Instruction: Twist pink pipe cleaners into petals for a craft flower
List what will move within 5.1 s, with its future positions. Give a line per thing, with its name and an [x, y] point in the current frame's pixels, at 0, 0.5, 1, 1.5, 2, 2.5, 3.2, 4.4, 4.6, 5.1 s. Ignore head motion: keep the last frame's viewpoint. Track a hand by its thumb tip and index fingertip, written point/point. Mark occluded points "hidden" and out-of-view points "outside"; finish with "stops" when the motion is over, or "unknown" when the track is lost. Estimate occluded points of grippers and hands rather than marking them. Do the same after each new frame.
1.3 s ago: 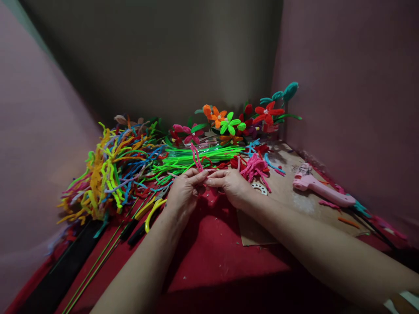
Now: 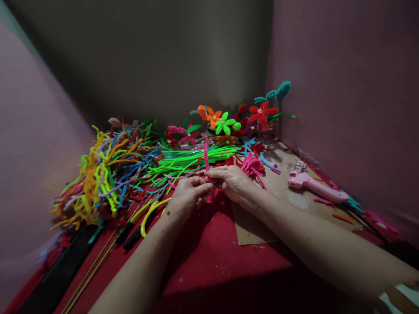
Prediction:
pink pipe cleaner flower piece: [208, 175] [199, 179] [199, 179] [200, 179] [198, 178] [201, 181] [197, 184] [198, 176] [198, 172] [200, 171]
left hand: [215, 185]/[208, 192] [206, 176]/[204, 180] [203, 175]/[204, 179] [201, 175]/[199, 179] [202, 184]/[205, 183] [202, 189]/[199, 194] [199, 191]/[199, 196] [197, 181]/[197, 185] [200, 180]/[197, 187] [202, 176]/[199, 182]
right hand: [207, 174]/[208, 176] [200, 186]/[204, 188] [199, 187]/[204, 188] [198, 188]/[205, 187] [201, 188]/[209, 190] [206, 194]/[209, 196] [203, 194]/[206, 195] [200, 182]/[201, 186] [202, 181]/[201, 187] [203, 179]/[201, 183]

